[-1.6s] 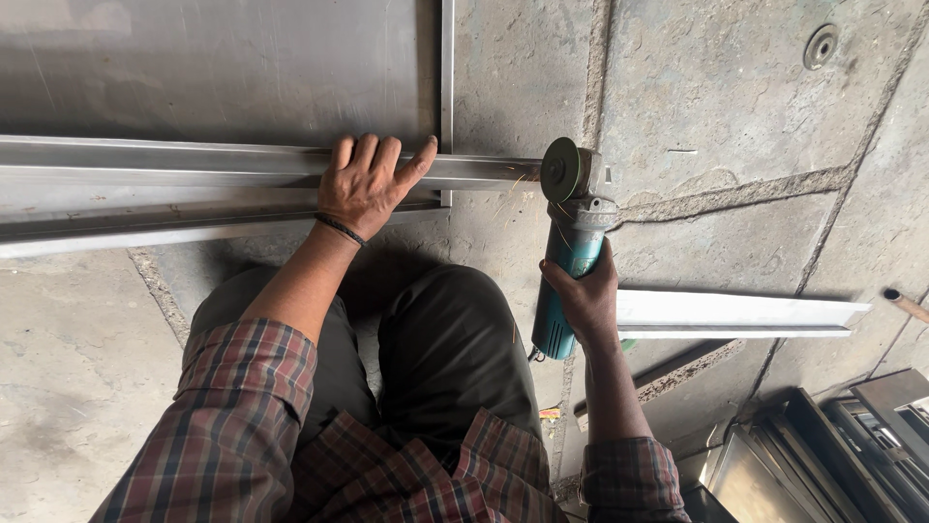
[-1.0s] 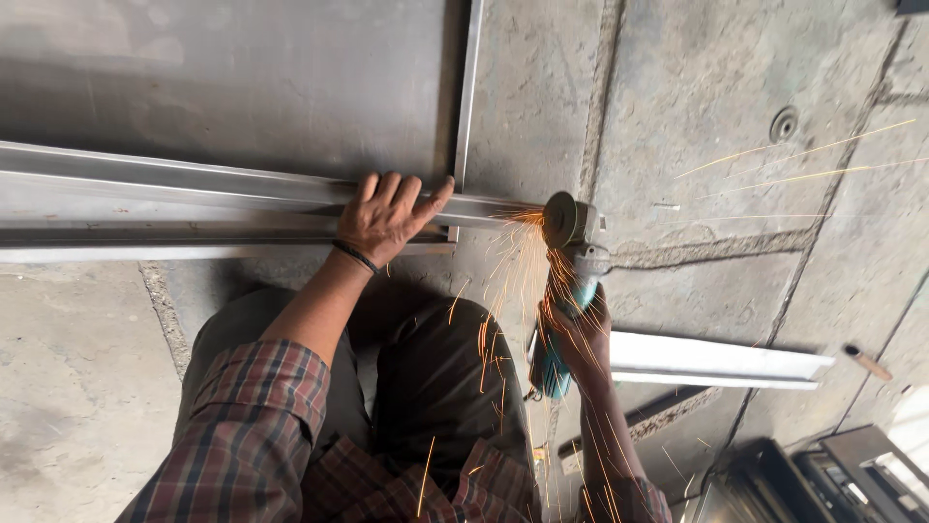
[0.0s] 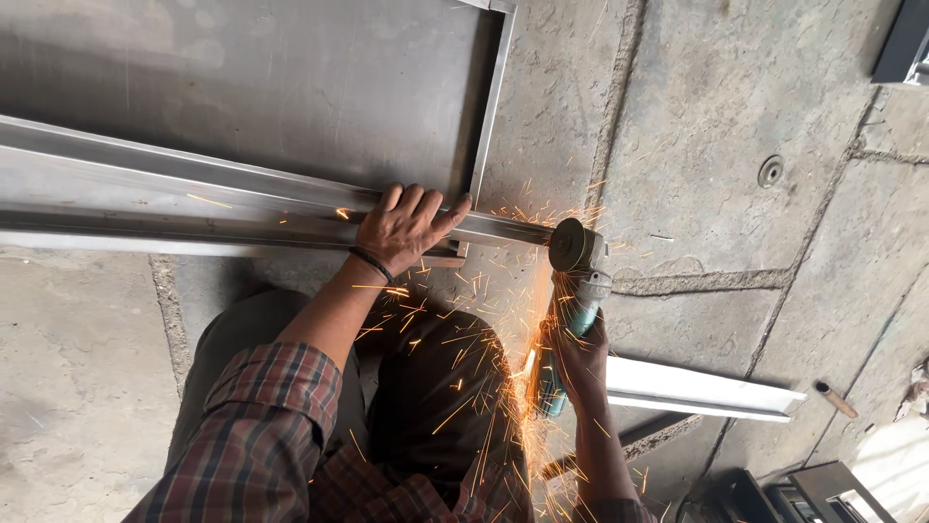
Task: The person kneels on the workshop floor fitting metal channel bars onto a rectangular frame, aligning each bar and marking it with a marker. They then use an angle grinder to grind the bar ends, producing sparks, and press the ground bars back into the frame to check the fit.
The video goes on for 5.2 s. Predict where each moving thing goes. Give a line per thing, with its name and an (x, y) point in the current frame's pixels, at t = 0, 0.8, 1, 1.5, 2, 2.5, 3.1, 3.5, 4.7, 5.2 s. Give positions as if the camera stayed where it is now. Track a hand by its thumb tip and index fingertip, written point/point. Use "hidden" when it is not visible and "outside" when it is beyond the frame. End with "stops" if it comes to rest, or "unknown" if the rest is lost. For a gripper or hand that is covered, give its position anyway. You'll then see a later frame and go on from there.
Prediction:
teal angle grinder: (573, 314) (568, 322) (567, 322) (568, 321) (584, 328) (575, 345) (552, 322) (552, 324) (559, 314) (566, 339)
long steel channel bar: (290, 195) (289, 193) (290, 193) (283, 190) (308, 195) (320, 194) (314, 205) (316, 202) (301, 199) (299, 188)
left hand: (433, 213)/(467, 192) (435, 212)/(472, 188) (436, 211)/(471, 189) (439, 211)/(473, 190) (432, 210)/(469, 194) (433, 217)/(440, 209) (433, 237)/(457, 207) (440, 243)/(456, 208) (444, 236)/(461, 202) (443, 235)/(449, 202)
right hand: (547, 326)/(568, 304) (545, 330)/(564, 311) (546, 329)/(566, 308) (557, 325)/(571, 305) (562, 339)/(582, 318) (552, 352)/(575, 332) (531, 333)/(556, 313) (531, 333)/(551, 317) (537, 325)/(557, 307) (545, 346)/(562, 325)

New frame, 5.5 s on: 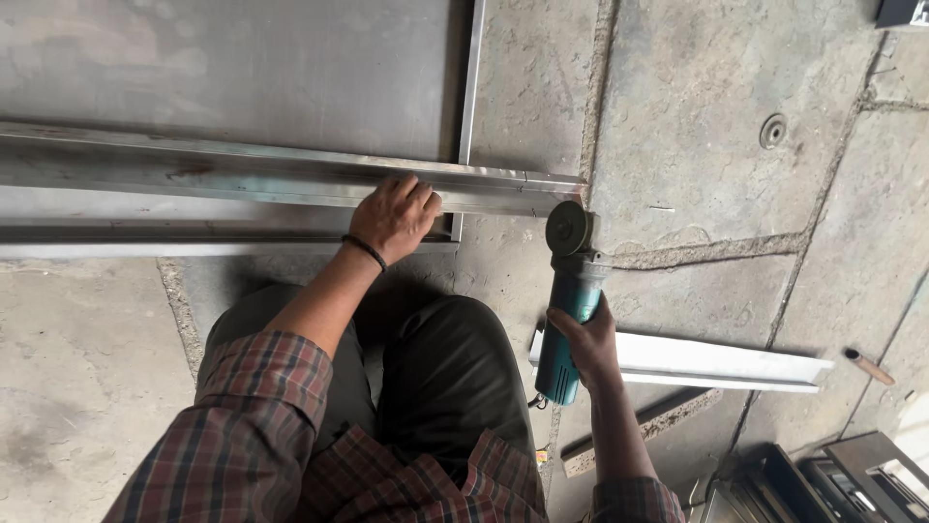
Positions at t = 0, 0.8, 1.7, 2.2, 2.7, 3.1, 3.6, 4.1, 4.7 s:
teal angle grinder: (572, 302) (571, 319) (582, 317) (568, 326) (561, 341) (558, 331) stops
long steel channel bar: (290, 174) (284, 195) (293, 161) (275, 223) (279, 238) (289, 242) (282, 242) (272, 238) (268, 235)
left hand: (431, 207)/(428, 199) (420, 194)/(412, 156) (414, 162)/(426, 136) (412, 227)/(440, 209) (402, 242)/(463, 234) (407, 242)/(468, 236) (419, 246)/(470, 236) (422, 245)/(472, 233) (429, 244)/(475, 230)
right hand: (551, 315)/(568, 295) (553, 328)/(566, 310) (562, 327)/(579, 304) (550, 339)/(567, 318) (540, 352)/(559, 328) (538, 343)/(558, 323) stops

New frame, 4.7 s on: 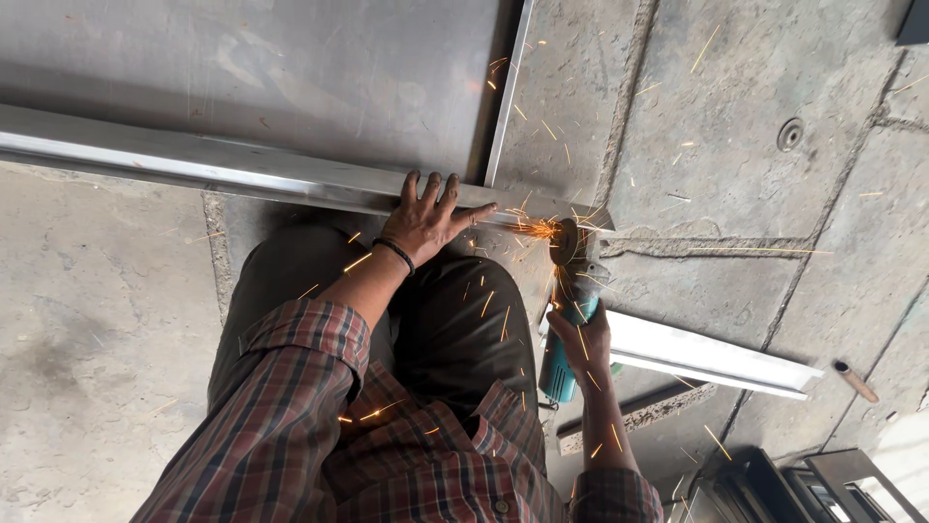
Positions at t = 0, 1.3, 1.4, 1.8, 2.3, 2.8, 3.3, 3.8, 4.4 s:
teal angle grinder: (572, 308) (581, 303) (581, 302) (583, 308) (598, 312) (590, 265) (579, 236) (579, 235) (583, 227)
long steel channel bar: (308, 179) (320, 177) (322, 178) (326, 180) (337, 127) (351, 103) (354, 108) (352, 107) (342, 103)
left hand: (458, 207)/(505, 196) (453, 202)/(507, 196) (452, 202)/(506, 196) (458, 217)/(503, 197) (430, 169)/(474, 152) (473, 153)/(471, 85) (442, 164)/(466, 93) (444, 165)/(471, 92) (449, 163)/(478, 89)
right hand: (552, 315)/(568, 295) (559, 313)/(580, 298) (558, 313)/(580, 298) (559, 317)/(579, 303) (570, 320)/(588, 304) (559, 279)/(580, 261) (548, 252)/(570, 236) (549, 251)/(571, 235) (556, 243)/(578, 229)

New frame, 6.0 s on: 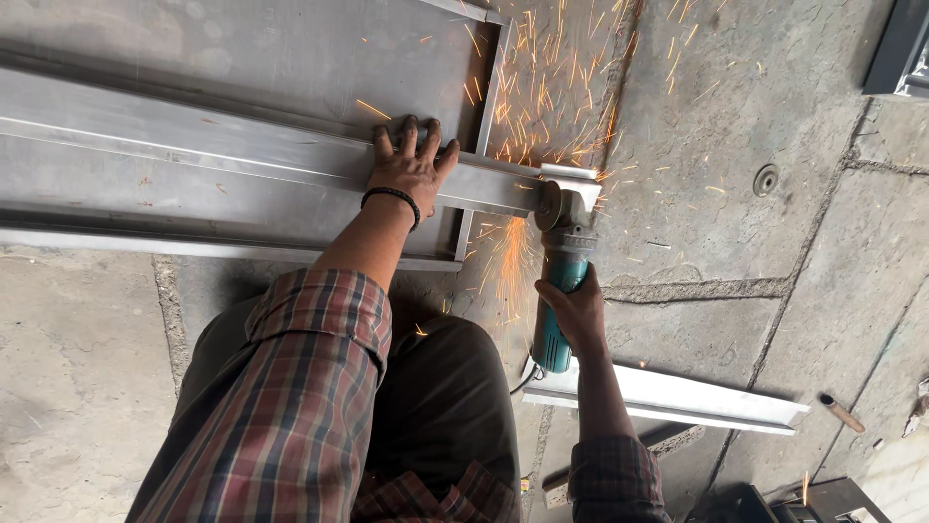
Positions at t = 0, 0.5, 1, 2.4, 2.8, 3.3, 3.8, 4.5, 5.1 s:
teal angle grinder: (562, 276) (585, 323) (609, 372) (684, 357) stops
long steel channel bar: (298, 153) (292, 140) (198, 238) (254, 144) (183, 107) (238, 57) (253, 150) (229, 126) (248, 135)
rectangular steel tray frame: (239, 116) (239, 116) (239, 116) (239, 116) (164, 89) (217, 81) (246, 90) (235, 90) (221, 109)
left hand: (425, 208)/(457, 139) (463, 224)/(477, 123) (558, 444)/(598, 333) (302, 172)/(289, 91) (221, 140)/(176, 57) (249, 122)/(177, 28) (282, 181)/(265, 111) (300, 145)/(284, 68) (337, 138)/(326, 69)

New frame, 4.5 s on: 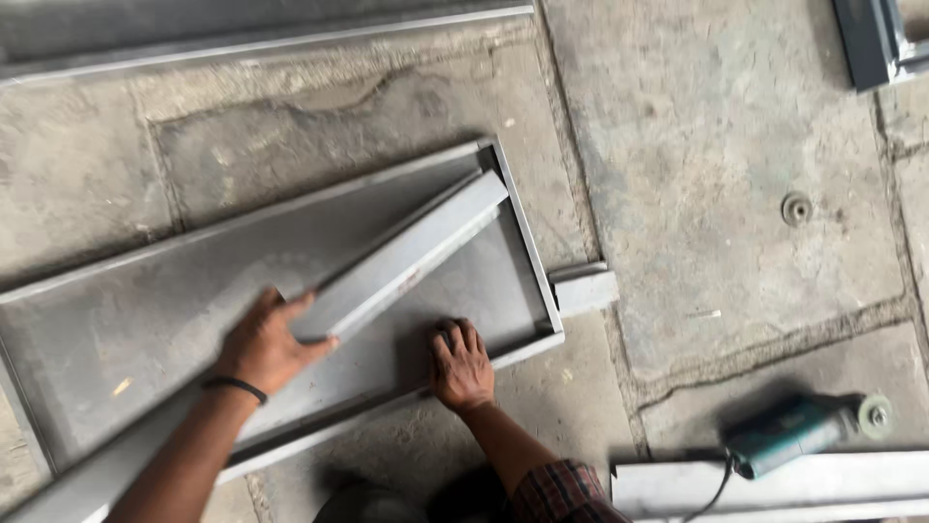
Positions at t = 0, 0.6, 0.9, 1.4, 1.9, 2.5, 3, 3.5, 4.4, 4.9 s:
long steel channel bar: (279, 349) (299, 345) (331, 311) (317, 293) (257, 342) (321, 370) (333, 373) (338, 387) (345, 374) (346, 376)
rectangular steel tray frame: (269, 331) (330, 357) stops
left hand: (333, 343)/(312, 289) (366, 321)/(343, 276) (277, 341)/(216, 313) (266, 327)/(212, 295) (233, 372)/(181, 346) (245, 415)/(200, 394) (246, 422)/(205, 403) (253, 416)/(214, 383) (435, 366)/(398, 327) (428, 374)/(393, 335)
right hand: (434, 355)/(431, 334) (456, 350)/(450, 325) (472, 338)/(455, 314) (464, 331)/(449, 311) (369, 249)/(385, 198) (413, 321)/(429, 275) (420, 312)/(445, 284) (441, 275)/(492, 207) (434, 237)/(473, 159) (448, 257)/(501, 191)

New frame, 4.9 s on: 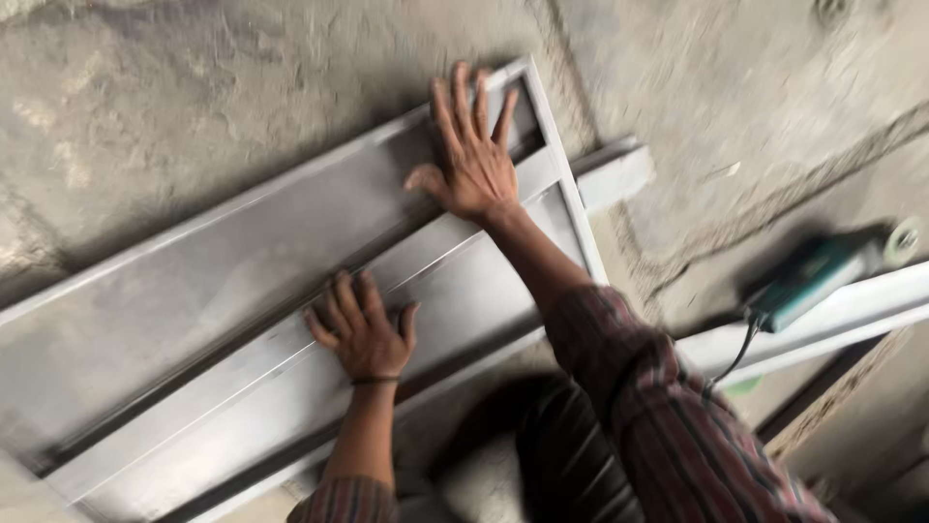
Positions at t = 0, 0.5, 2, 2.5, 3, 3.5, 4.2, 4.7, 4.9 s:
long steel channel bar: (319, 331) (306, 337) (246, 342) (321, 279) (375, 243) (353, 249) (306, 288) (334, 266) (329, 280)
rectangular steel tray frame: (305, 312) (305, 312) (305, 312) (305, 312) (305, 312) (294, 281) (309, 280) stops
left hand: (410, 304)/(359, 273) (416, 297)/(382, 265) (287, 295)/(246, 271) (467, 170)/(407, 154) (492, 171)/(482, 45) (487, 227)/(510, 117) (371, 187)/(345, 136) (396, 202)/(362, 156) (407, 217)/(366, 177)
right hand: (393, 171)/(440, 61) (394, 194)/(420, 106) (480, 303)/(485, 271) (456, 326)/(457, 294) (452, 339)/(448, 305) (448, 352)/(449, 324) (419, 267)/(417, 201) (372, 184)/(382, 81) (372, 184)/(388, 96)

